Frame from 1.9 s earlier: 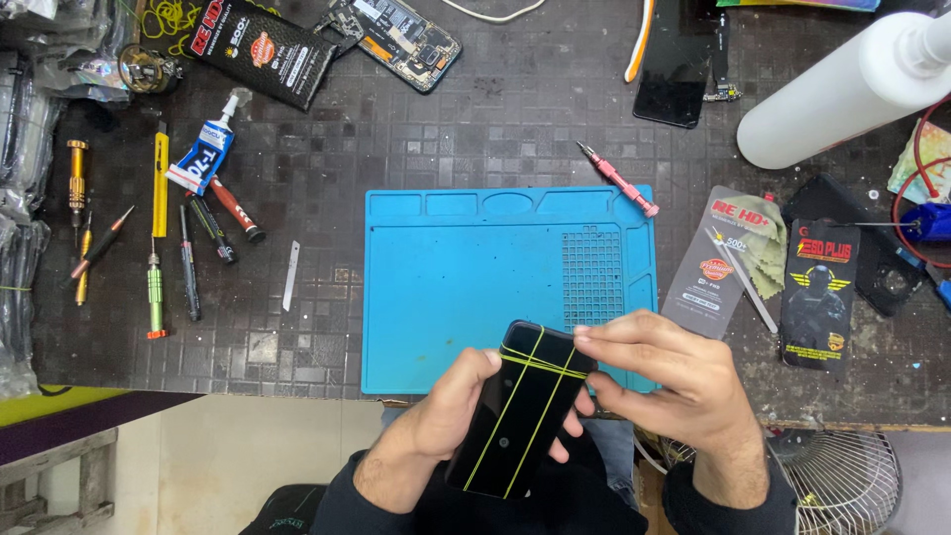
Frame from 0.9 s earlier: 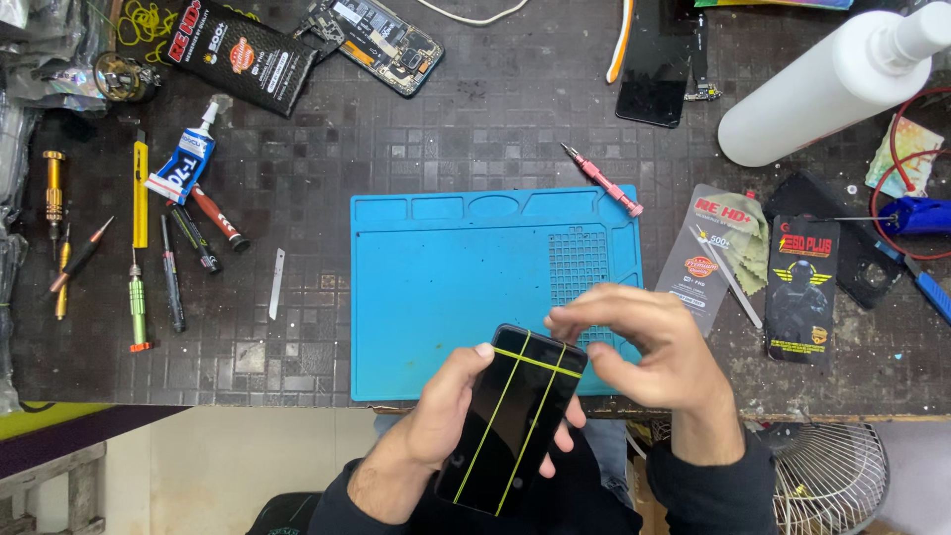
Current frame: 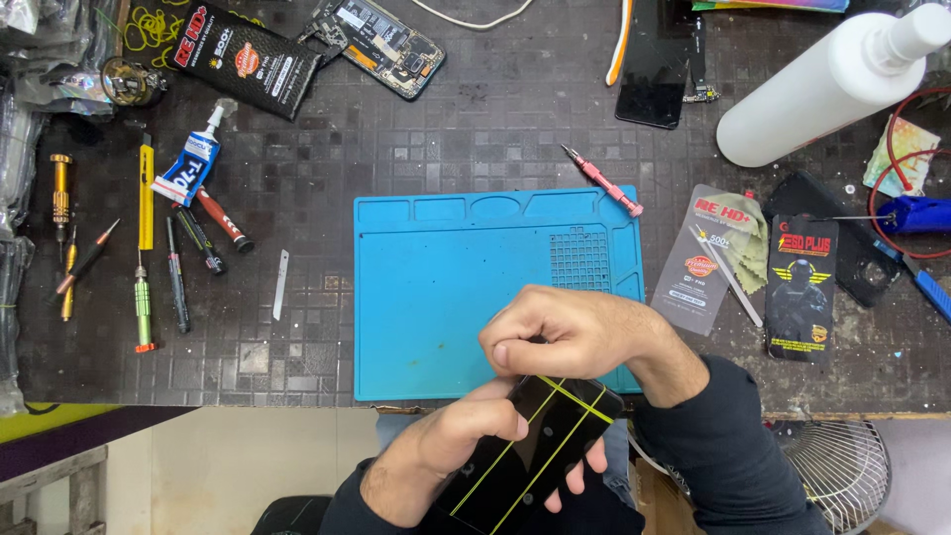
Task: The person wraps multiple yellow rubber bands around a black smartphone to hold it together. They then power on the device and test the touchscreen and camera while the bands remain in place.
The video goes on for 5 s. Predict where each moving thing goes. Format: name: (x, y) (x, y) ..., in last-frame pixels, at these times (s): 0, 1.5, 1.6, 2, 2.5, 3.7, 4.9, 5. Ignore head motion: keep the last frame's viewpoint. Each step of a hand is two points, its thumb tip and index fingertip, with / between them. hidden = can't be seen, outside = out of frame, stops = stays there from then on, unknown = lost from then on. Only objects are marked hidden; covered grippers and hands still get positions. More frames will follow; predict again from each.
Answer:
black smartphone: (528, 453) (525, 420) (535, 426) (507, 340) (479, 325) (474, 336) (522, 299) (519, 303)
yellow rubber band: (576, 398) (557, 356) (567, 359) (472, 269) (410, 278) (396, 296) (459, 294) (458, 297)
left hand: (521, 417)/(591, 435) (505, 339)/(594, 378) (514, 340)/(603, 380) (430, 291)/(520, 255) (390, 311)/(451, 239) (382, 332)/(435, 253) (471, 310)/(467, 277) (469, 312)/(464, 279)
right hand: (498, 357)/(536, 368) (619, 370)/(599, 344) (626, 350)/(605, 336) (606, 343)/(618, 328) (515, 415)/(581, 363) (525, 418)/(583, 365) (565, 324)/(602, 260) (547, 347)/(590, 254)

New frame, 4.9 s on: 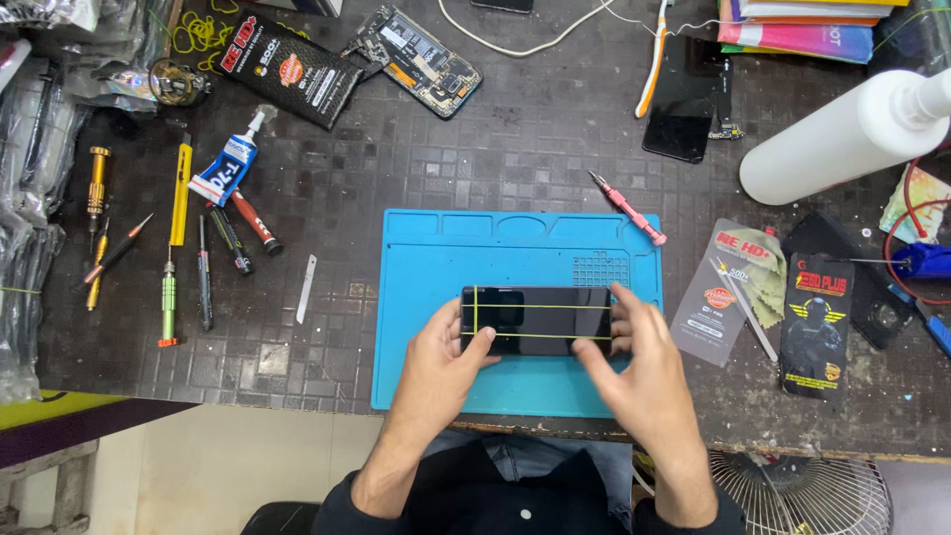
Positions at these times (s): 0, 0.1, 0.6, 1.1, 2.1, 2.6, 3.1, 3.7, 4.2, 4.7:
yellow rubber band: (475, 312) (475, 315) (468, 332) (469, 332) (466, 323) (466, 323) (466, 323) (466, 323) hidden hidden
yellow rubber band: hidden hidden hidden hidden hidden hidden hidden (450, 215) (545, 311) (623, 321)
tangled yellow rubber band: hidden hidden hidden hidden hidden hidden (369, 64) (510, 236) stops
left hand: (490, 329)/(487, 296) (489, 330)/(484, 298) (491, 374)/(452, 299) (478, 376)/(448, 305) (181, 20)/outside (164, 6)/(156, 6) (346, 68)/(347, 54) (450, 235)/(450, 226) (536, 298)/(533, 292) (567, 364)/(574, 278)
right hand: (581, 348)/(619, 288) (562, 370)/(608, 281) (553, 384)/(581, 287) (556, 381)/(583, 287) (559, 363)/(585, 303) (559, 357)/(583, 302) (559, 362)/(584, 304) (560, 365)/(583, 309) (541, 338)/(556, 302) (639, 326)/(634, 331)

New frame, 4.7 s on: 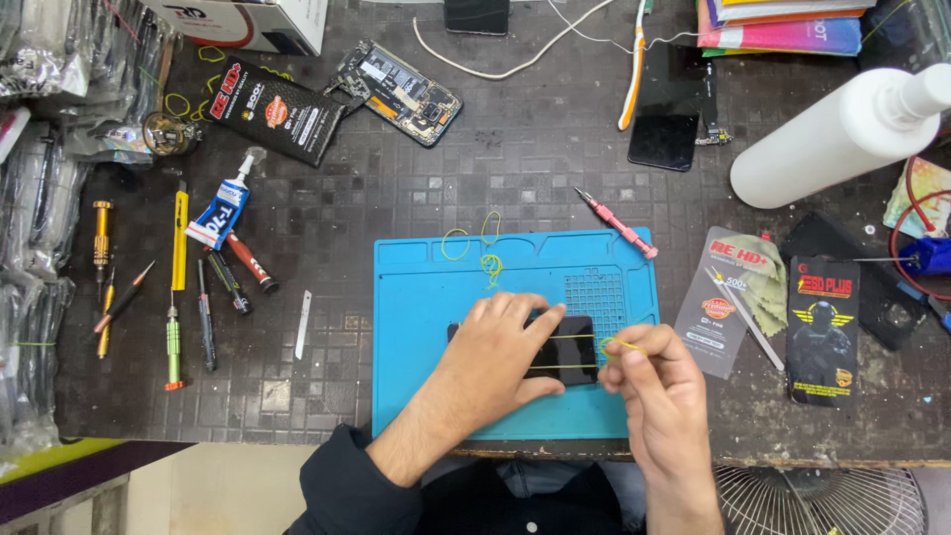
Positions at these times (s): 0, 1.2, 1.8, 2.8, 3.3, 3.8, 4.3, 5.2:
black smartphone: (535, 351) (556, 420) (543, 430) (532, 434) (511, 444) (530, 452) (575, 455) (524, 472)
yellow rubber band: hidden (547, 497) (506, 502) (518, 514) (484, 516) (501, 522) (497, 527) outside
yellow rubber band: (615, 346) (656, 349) (674, 358) (647, 367) (641, 385) (552, 399) (620, 387) (547, 435)
left hand: (561, 393)/(561, 306) (514, 310)/(617, 341) (530, 342)/(609, 395) (488, 337)/(587, 347) (480, 349)/(569, 396) (514, 354)/(593, 417) (576, 489)/(607, 423) (554, 450)/(588, 413)
right hand: (631, 350)/(628, 355) (662, 357)/(641, 337) (779, 322)/(751, 308) (683, 398)/(668, 320) (718, 348)/(710, 383) (614, 430)/(586, 408) (677, 367)/(652, 357) (595, 470)/(599, 453)

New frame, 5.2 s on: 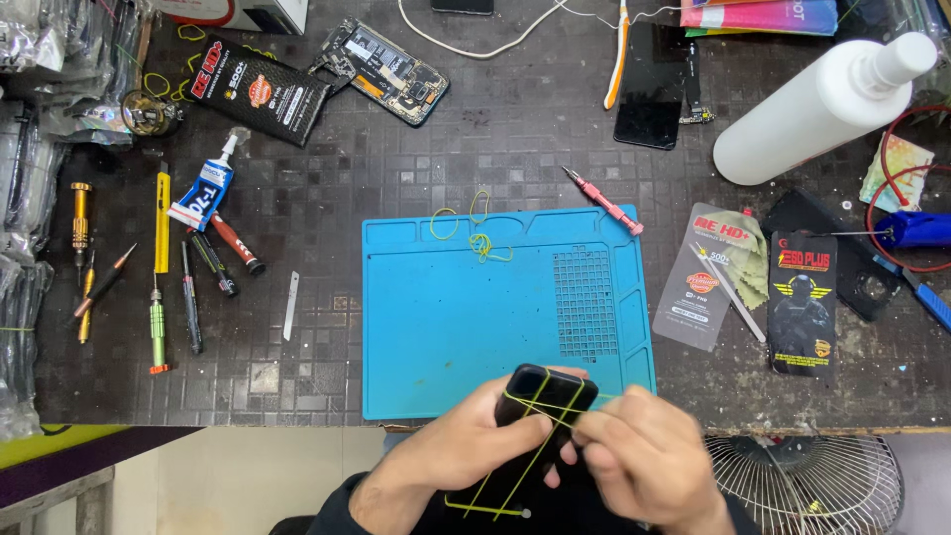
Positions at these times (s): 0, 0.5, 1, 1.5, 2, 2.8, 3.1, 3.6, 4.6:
black smartphone: (520, 446) (582, 468) (559, 388) (526, 430) (528, 438) (544, 468) (540, 472) (542, 442) (526, 387)
yellow rubber band: (486, 508) (491, 507) (496, 507) (501, 506) (498, 514) (481, 533) (483, 529) (497, 508) (506, 456)
yellow rubber band: (544, 407) (580, 406) (547, 385) (546, 377) (553, 383) (585, 420) (585, 418) (580, 384) (538, 315)
left hand: (551, 421)/(584, 385) (560, 508)/(581, 422) (571, 432)/(560, 374) (507, 370)/(565, 356) (506, 364)/(561, 350) (543, 435)/(605, 448) (532, 431)/(600, 445) (539, 387)/(596, 388) (507, 311)/(582, 328)
right hand: (592, 439)/(595, 424) (625, 374)/(587, 358) (570, 442)/(547, 400) (595, 396)/(582, 349) (598, 396)/(593, 363) (525, 364)/(541, 391) (508, 375)/(535, 390) (517, 320)/(537, 351) (564, 313)/(543, 295)

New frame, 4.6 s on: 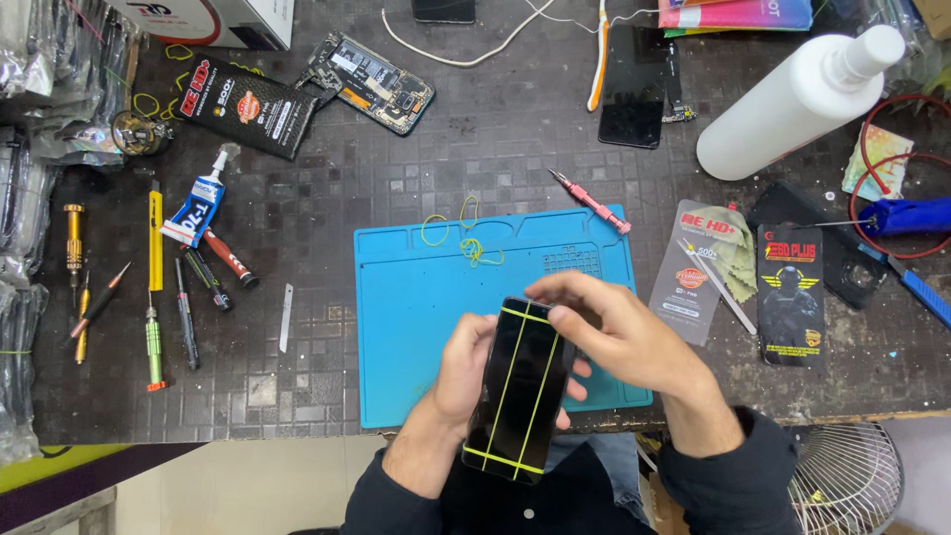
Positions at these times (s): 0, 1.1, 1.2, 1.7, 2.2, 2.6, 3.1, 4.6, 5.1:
black smartphone: (520, 389) (439, 340) (444, 338) (488, 340) (512, 372) (517, 372) (561, 420) (562, 430) (559, 391)
yellow rubber band: (502, 459) (460, 408) (464, 408) (494, 412) (482, 438) (502, 449) hidden hidden hidden
yellow rubber band: (529, 317) (420, 273) (424, 271) (482, 273) (539, 317) (525, 302) hidden (574, 403) (585, 352)
yellow rubber band: (470, 211) (468, 212) (474, 216) (528, 301) (599, 288) (552, 369) (592, 349) (547, 437) (540, 396)
left hand: (498, 315)/(574, 328) (382, 316)/(475, 308) (385, 311)/(483, 307) (432, 305)/(529, 303) (458, 326)/(540, 341) (458, 329)/(558, 353) (541, 462)/(585, 392) (539, 480)/(535, 400) (576, 436)/(556, 402)
right hand: (554, 314)/(534, 297) (468, 224)/(473, 216) (477, 223)/(482, 218) (532, 301)/(530, 304) (652, 284)/(617, 232) (603, 372)/(617, 377) (645, 335)/(602, 299) (610, 451)/(593, 423) (576, 433)/(575, 416)

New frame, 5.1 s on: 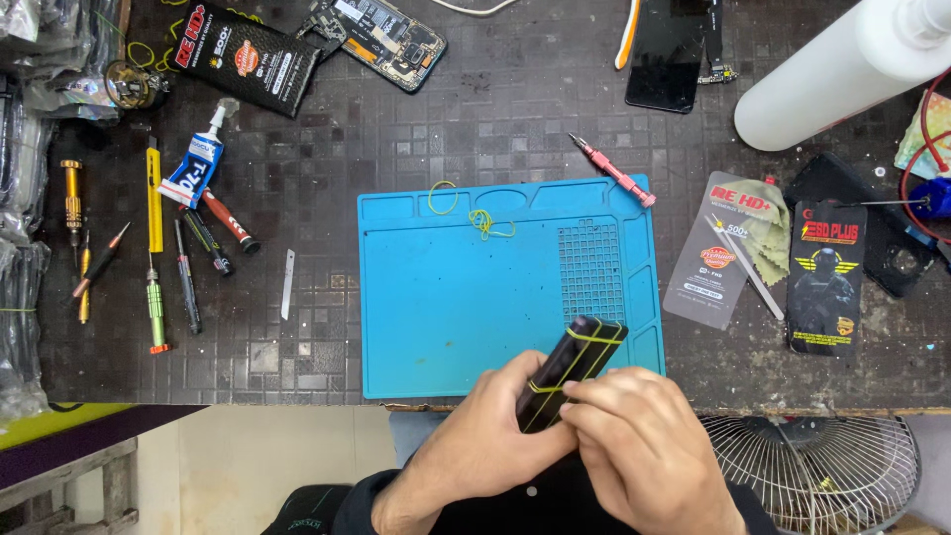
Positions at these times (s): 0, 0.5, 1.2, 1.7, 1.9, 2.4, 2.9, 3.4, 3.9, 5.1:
black smartphone: (565, 377) (546, 377) (556, 371) (508, 329) (549, 379) (560, 416) (555, 416) (556, 416) (484, 337) (476, 308)
yellow rubber band: hidden (526, 461) (526, 449) (525, 409) (520, 460) (507, 486) (503, 486) (503, 477) (529, 411) (508, 376)
yellow rubber band: (594, 337) (561, 301) (587, 306) (492, 252) (572, 310) (605, 358) (600, 359) (513, 316) (432, 276) (450, 244)
yellow rubber band: (544, 388) (547, 367) (558, 360) (504, 312) (555, 370) (571, 415) (568, 416) (576, 413) (504, 349) (489, 330)
tangled yellow rubber band: (483, 221) (483, 221) (483, 221) (483, 221) (483, 221) (483, 221) (483, 221) (483, 221) (483, 221) (513, 248)
left hand: (580, 425)/(561, 387) (501, 352)/(587, 360) (536, 358)/(581, 328) (481, 321)/(557, 325) (506, 343)/(583, 357) (531, 377)/(595, 383) (524, 371)/(590, 391) (542, 382)/(578, 377) (463, 368)/(485, 269) (398, 269)/(511, 248)
right hand: (580, 424)/(580, 407) (617, 380)/(611, 373) (601, 366)/(611, 282) (565, 407)/(589, 356) (639, 323)/(633, 288) (652, 351)/(624, 330) (640, 351)/(619, 330) (594, 349)/(569, 344) (565, 371)/(562, 355) (521, 255)/(519, 264)

